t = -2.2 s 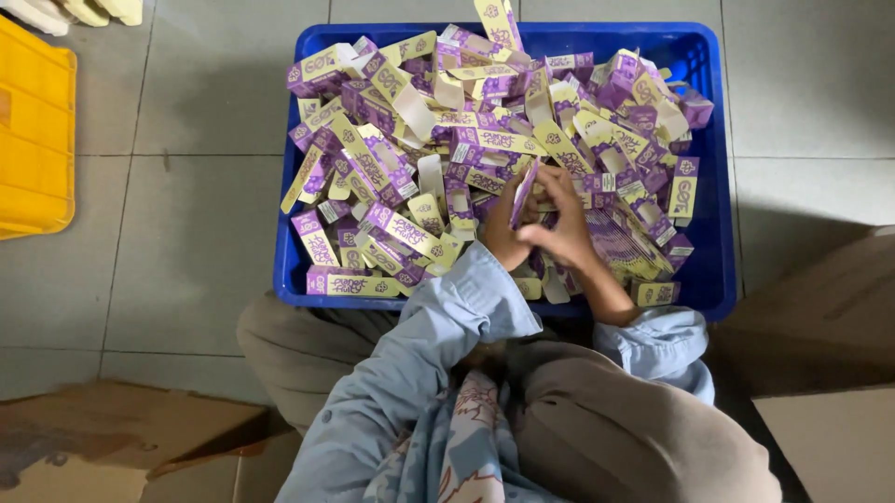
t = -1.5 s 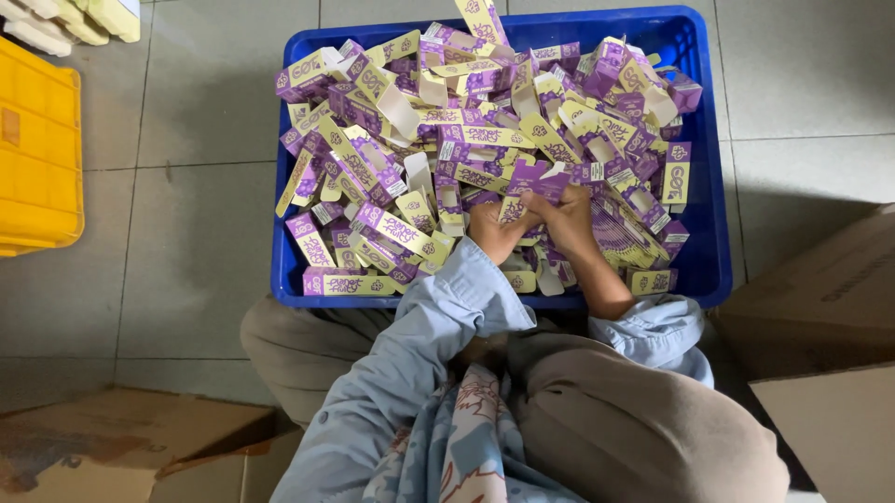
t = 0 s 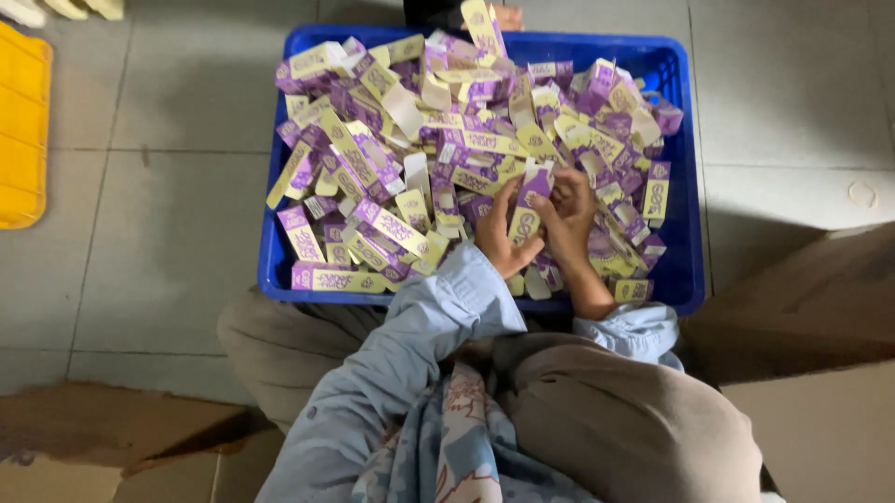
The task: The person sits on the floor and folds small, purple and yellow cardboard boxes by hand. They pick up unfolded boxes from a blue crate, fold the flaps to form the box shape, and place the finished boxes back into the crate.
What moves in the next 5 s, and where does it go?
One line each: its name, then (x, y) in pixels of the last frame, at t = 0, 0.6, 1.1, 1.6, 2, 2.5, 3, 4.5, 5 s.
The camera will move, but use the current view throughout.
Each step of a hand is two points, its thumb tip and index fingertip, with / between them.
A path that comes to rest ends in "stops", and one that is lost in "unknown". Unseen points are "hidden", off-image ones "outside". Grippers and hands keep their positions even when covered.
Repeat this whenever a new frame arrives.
purple and yellow cardboard box: (530, 207) (524, 215) (527, 220) (526, 226) (524, 213) (528, 197) (529, 219) (529, 225) (528, 230)
left hand: (540, 230)/(520, 174) (535, 239)/(521, 179) (535, 240)/(531, 196) (541, 240)/(528, 198) (534, 230)/(525, 182) (538, 208)/(535, 216) (540, 230)/(527, 198) (534, 241)/(526, 194) (537, 244)/(541, 197)
right hand: (535, 197)/(558, 171) (525, 204)/(534, 181) (530, 208)/(557, 185) (530, 218)/(541, 219) (532, 206)/(534, 201) (532, 198)/(543, 174) (536, 211)/(536, 198) (523, 233)/(538, 226) (520, 237)/(532, 218)

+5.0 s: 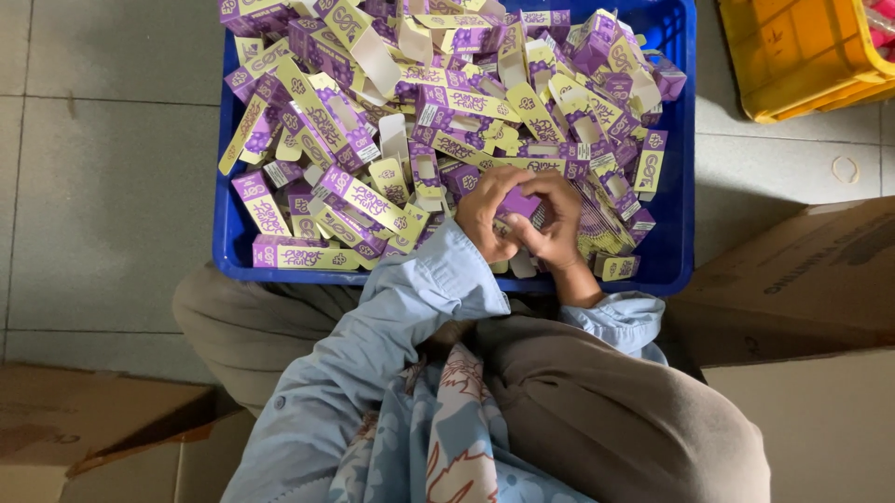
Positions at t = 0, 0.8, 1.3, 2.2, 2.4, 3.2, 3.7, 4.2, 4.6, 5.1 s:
purple and yellow cardboard box: (516, 208) (512, 205) (515, 204) (503, 196) (509, 198) (512, 197) (515, 200) (519, 205) (520, 210) (523, 214)
left hand: (526, 224)/(535, 173) (519, 214)/(505, 178) (535, 210)/(518, 179) (525, 198)/(513, 177) (523, 197)/(516, 182) (512, 216)/(503, 160) (516, 211)/(511, 168) (522, 214)/(520, 169) (533, 219)/(527, 174) (535, 224)/(530, 180)
right hand: (507, 215)/(520, 194) (510, 204)/(539, 194) (525, 192)/(547, 195) (513, 196)/(520, 190) (511, 194)/(516, 189) (520, 186)/(515, 175) (519, 187)/(517, 180) (529, 191)/(528, 187) (532, 198)/(528, 195) (540, 202)/(533, 210)

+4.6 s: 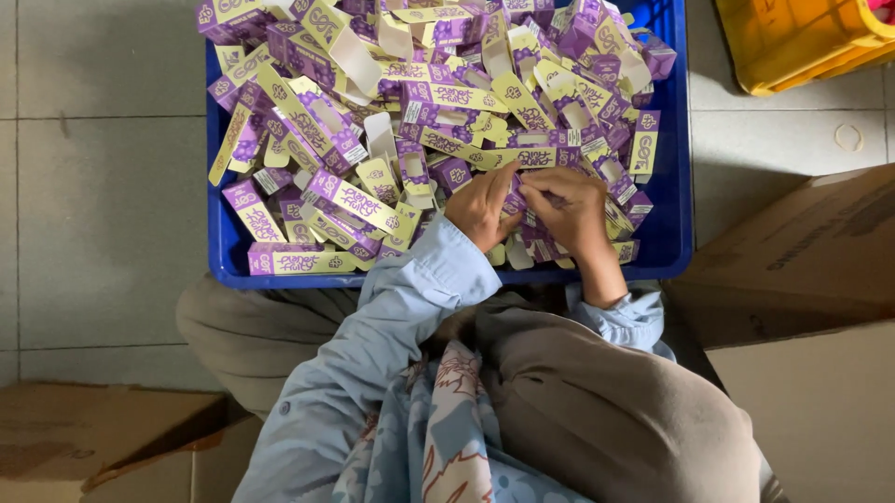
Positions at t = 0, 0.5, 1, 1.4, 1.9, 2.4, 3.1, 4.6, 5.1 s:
purple and yellow cardboard box: (513, 198) (517, 202) (504, 193) (493, 190) (505, 183) (525, 196) (540, 191) (561, 189) (551, 190)
left hand: (528, 207)/(519, 160) (530, 212)/(522, 167) (522, 195)/(512, 164) (473, 152)/(473, 144) (485, 143)/(492, 143) (508, 149)/(539, 172) (510, 155)/(538, 183) (522, 160)/(520, 184) (508, 166)/(525, 155)
right hand: (524, 185)/(520, 182) (532, 190)/(526, 198) (558, 200)/(539, 172) (495, 253)/(516, 179) (570, 199)/(558, 168) (526, 208)/(533, 196) (510, 195)/(556, 145) (520, 195)/(568, 145) (511, 195)/(567, 135)

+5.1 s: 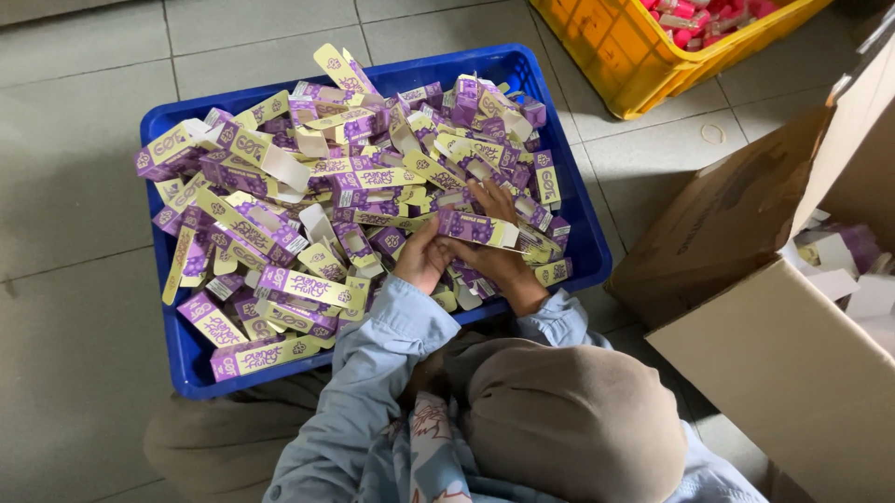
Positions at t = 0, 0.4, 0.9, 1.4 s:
purple and yellow cardboard box: (477, 231) (481, 218) (439, 222) (315, 185)
flat purple and yellow cardboard box: hidden hidden (498, 252) (472, 200)
left hand: (434, 218)/(447, 206) (441, 220)/(448, 209) (405, 247)/(393, 226) (367, 315)/(331, 294)
right hand: (439, 241)/(468, 182) (441, 239)/(461, 192) (513, 217)/(500, 224) (481, 219)/(485, 193)

